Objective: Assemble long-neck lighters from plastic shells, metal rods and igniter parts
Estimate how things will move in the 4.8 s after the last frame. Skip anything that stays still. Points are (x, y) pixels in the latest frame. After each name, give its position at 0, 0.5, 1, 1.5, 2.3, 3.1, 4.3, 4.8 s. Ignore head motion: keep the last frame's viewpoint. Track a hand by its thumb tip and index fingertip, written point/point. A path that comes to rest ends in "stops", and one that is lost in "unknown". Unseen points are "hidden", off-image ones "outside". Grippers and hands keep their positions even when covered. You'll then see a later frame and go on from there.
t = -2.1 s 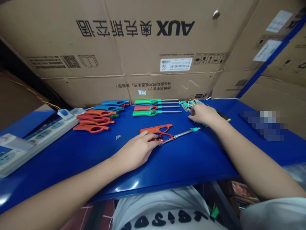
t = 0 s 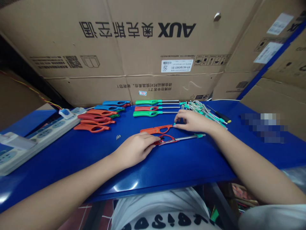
red lighter shell with metal rod: (166, 141) (166, 141) (166, 141) (162, 142) (159, 144) (166, 141) (163, 143) (162, 144)
small green plastic part: (175, 125) (177, 125) (172, 130) (164, 137) (161, 140) (164, 141) stops
right hand: (176, 125)/(177, 124) (181, 126)/(182, 126) (176, 130)/(178, 131) (170, 137)/(170, 140) (169, 140)/(170, 145) (189, 115)/(189, 116) (159, 133)/(165, 131) (165, 136)/(168, 134)

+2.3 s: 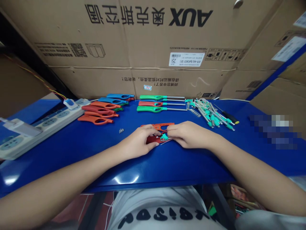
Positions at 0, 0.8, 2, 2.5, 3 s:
red lighter shell with metal rod: (162, 141) (169, 138) (166, 140) stops
left hand: (157, 143)/(162, 136) (159, 143)/(167, 138) (161, 142)/(165, 137) (160, 142)/(165, 138) (164, 143)/(167, 134)
right hand: (172, 137)/(173, 142) (194, 113)/(194, 114) (163, 130)/(169, 127) (169, 133)/(172, 131) (167, 136)/(169, 134)

